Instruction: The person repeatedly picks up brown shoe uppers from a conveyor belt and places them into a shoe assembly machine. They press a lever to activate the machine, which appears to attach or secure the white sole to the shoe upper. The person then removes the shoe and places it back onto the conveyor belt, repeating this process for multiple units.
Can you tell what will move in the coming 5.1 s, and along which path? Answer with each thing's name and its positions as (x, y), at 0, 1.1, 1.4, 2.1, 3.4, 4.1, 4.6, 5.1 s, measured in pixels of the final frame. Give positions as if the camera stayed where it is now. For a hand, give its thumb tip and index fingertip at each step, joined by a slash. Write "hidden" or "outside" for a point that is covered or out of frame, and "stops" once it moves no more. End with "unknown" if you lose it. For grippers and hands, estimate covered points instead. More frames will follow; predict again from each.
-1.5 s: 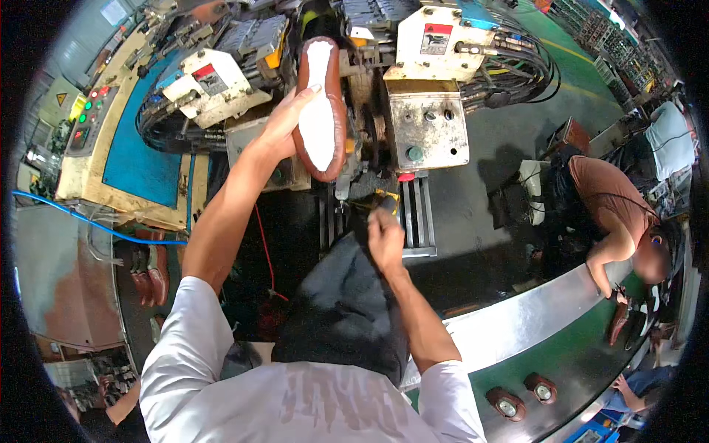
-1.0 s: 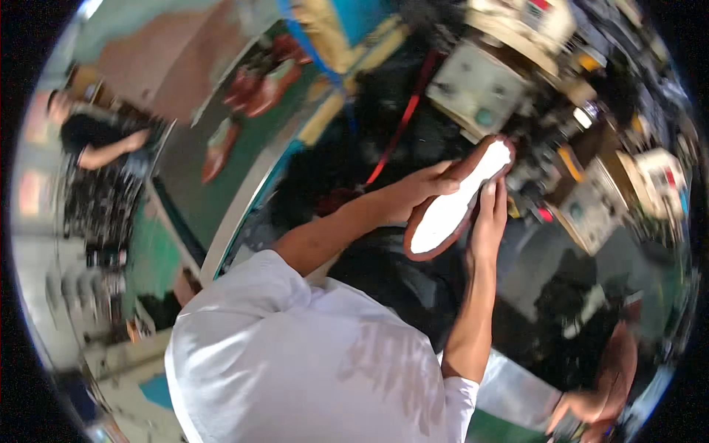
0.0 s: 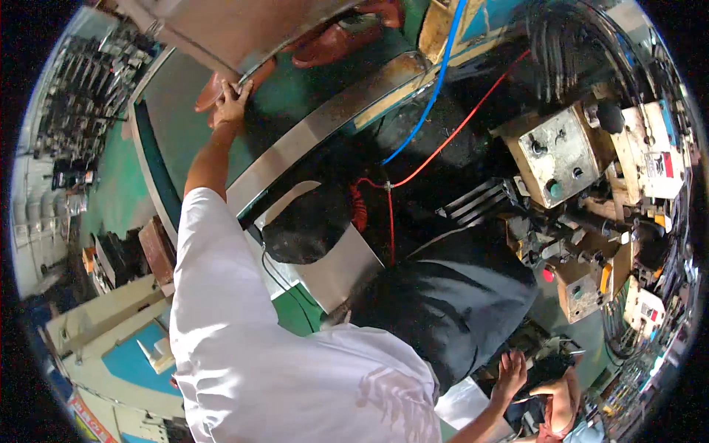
brown shoe with white insole: hidden (384, 418) (389, 420) (516, 377) (548, 381) (530, 362) (511, 376) (508, 352)
left hand: (233, 110)/(250, 82) (504, 362)/(505, 362) (475, 386)/(476, 387) (536, 328)/(541, 323) (537, 348)/(566, 346) (519, 349)/(544, 327) (527, 355)/(539, 327) (525, 307)/(538, 293)
right hand: (519, 358)/(519, 351) (374, 421)/(386, 428) (392, 424)/(380, 417) (482, 354)/(494, 333) (486, 348)/(526, 349) (477, 338)/(523, 344) (521, 357)/(524, 339) (458, 356)/(490, 347)

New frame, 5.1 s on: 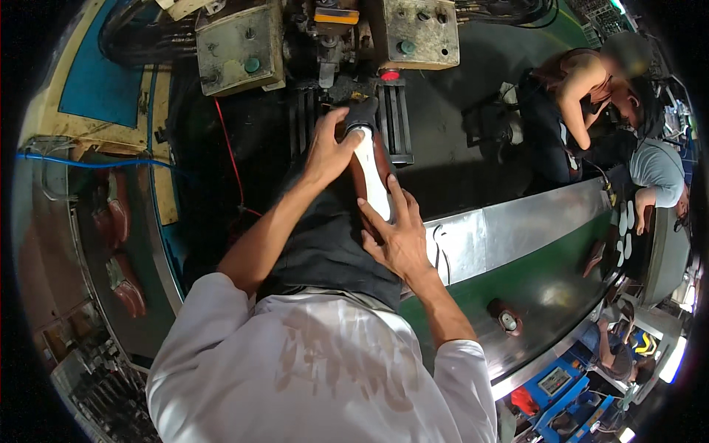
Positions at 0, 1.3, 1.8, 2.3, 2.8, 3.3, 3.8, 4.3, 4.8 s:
brown shoe with white insole: (372, 181) outside outside outside outside stops
left hand: (354, 131)/(345, 109) (168, 24)/(170, 11) (162, 28)/(165, 15) (160, 30)/(162, 22) (164, 27)/(165, 16) stops
right hand: (366, 235)/(361, 199) (322, 15)/outside outside outside (329, 2)/outside (335, 126)/(343, 113) (339, 123)/(346, 112) stops

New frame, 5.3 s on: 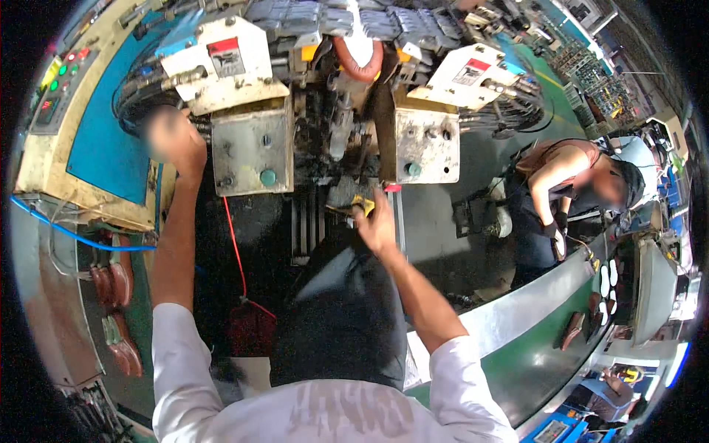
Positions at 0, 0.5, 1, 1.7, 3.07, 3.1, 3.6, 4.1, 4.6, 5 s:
brown shoe with white insole: (358, 47) (358, 47) (358, 47) (358, 114) (135, 333) (136, 331) (134, 339) stops
left hand: (186, 119)/(185, 108) (185, 122)/(186, 111) (186, 122)/(185, 112) (340, 88)/(353, 93) (156, 350)/(143, 331) (156, 351)/(144, 330) (173, 308)/(171, 301) (414, 334)/(420, 327) (406, 325)/(409, 319) (425, 331)/(432, 322)
right hand: (357, 211)/(378, 189) (333, 110)/(354, 96) (327, 127)/(346, 110) (377, 254)/(373, 244) (348, 252)/(351, 237) (352, 252)/(355, 238) (414, 269)/(416, 254) (480, 404)/(486, 405) (451, 409)/(469, 402) (477, 390)/(468, 381)

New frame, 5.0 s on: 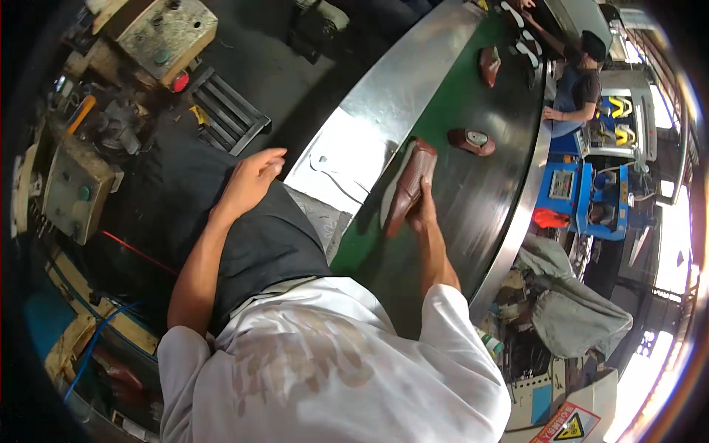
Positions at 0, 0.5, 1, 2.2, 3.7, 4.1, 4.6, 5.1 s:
brown shoe with white insole: (408, 186) (171, 220) (131, 252) hidden hidden hidden hidden hidden
brown shoe with white insole: (472, 142) (472, 142) (472, 142) (472, 142) (472, 142) (472, 142) (472, 142) (453, 146)
left hand: (279, 165)/(282, 150) (156, 165)/(157, 149) (150, 266)/(121, 216) unknown
right hand: (426, 179)/(411, 175) (207, 211)/(213, 168) (209, 236)/(170, 195) unknown

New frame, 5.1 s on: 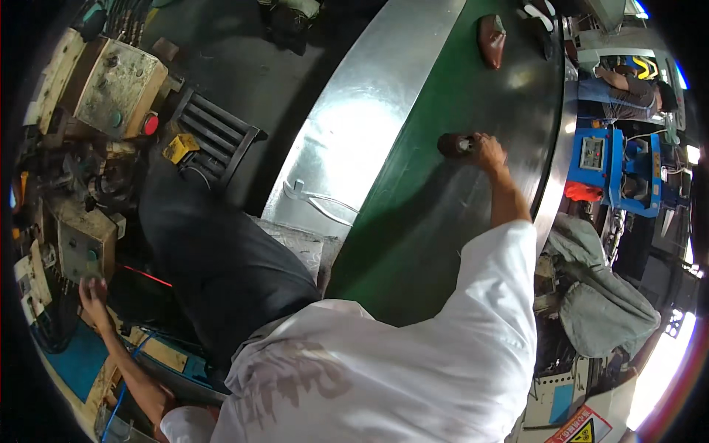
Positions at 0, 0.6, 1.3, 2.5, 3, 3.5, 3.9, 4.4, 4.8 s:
brown shoe with white insole: (463, 146) (316, 213) (161, 284) (134, 294) (156, 274) (171, 257) (172, 245) (136, 229) (28, 185)
left hand: (86, 279)/(80, 271) (205, 191)/(201, 144) (134, 266)/(119, 241) (155, 326)/(97, 272) (132, 251)/(118, 222) (145, 229)/(142, 214) (141, 212)/(143, 204) (83, 218)/(89, 211) (33, 216)/(35, 193)
right hand: (460, 160)/(472, 141) (356, 158)/(318, 164) (191, 292)/(182, 235) (181, 273)/(145, 218) (158, 273)/(139, 210) (178, 270)/(151, 221) (223, 273)/(183, 270) (192, 253)/(162, 238) (66, 199)/(43, 194)

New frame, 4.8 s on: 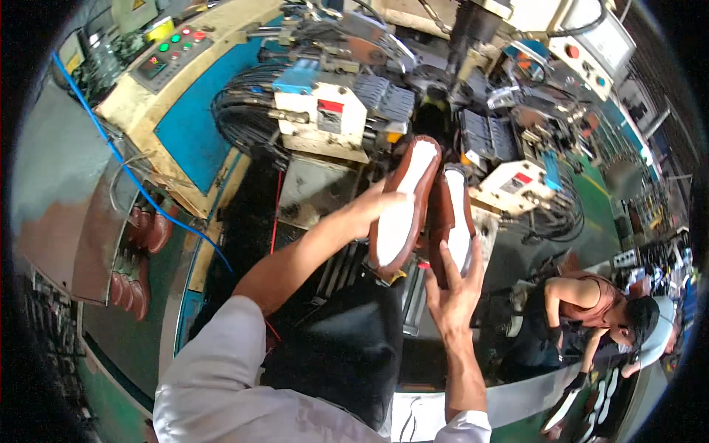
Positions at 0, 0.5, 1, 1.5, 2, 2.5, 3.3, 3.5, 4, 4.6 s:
brown shoe with white insole: (403, 205) (270, 301) (282, 317) (315, 309) (295, 308) (161, 296) (144, 288) (144, 288) hidden hidden
brown shoe with white insole: (453, 221) (420, 181) (418, 170) (428, 127) (427, 114) (429, 136) stops
left hand: (410, 200)/(411, 180) (264, 317)/(275, 287) (258, 305)/(298, 312) (304, 291)/(322, 306) (278, 312)/(294, 296) (175, 302)/(155, 285) (218, 284)/(218, 280) (288, 290)/(294, 280) (397, 403)/(406, 400) (394, 387)/(399, 385)
right hand: (433, 275)/(443, 246) (394, 221)/(408, 192) (388, 205)/(404, 176) (401, 153)/(415, 123) (404, 145)/(416, 116) (418, 301)/(418, 288) (426, 338)/(426, 330) (441, 351)/(445, 344) outside outside

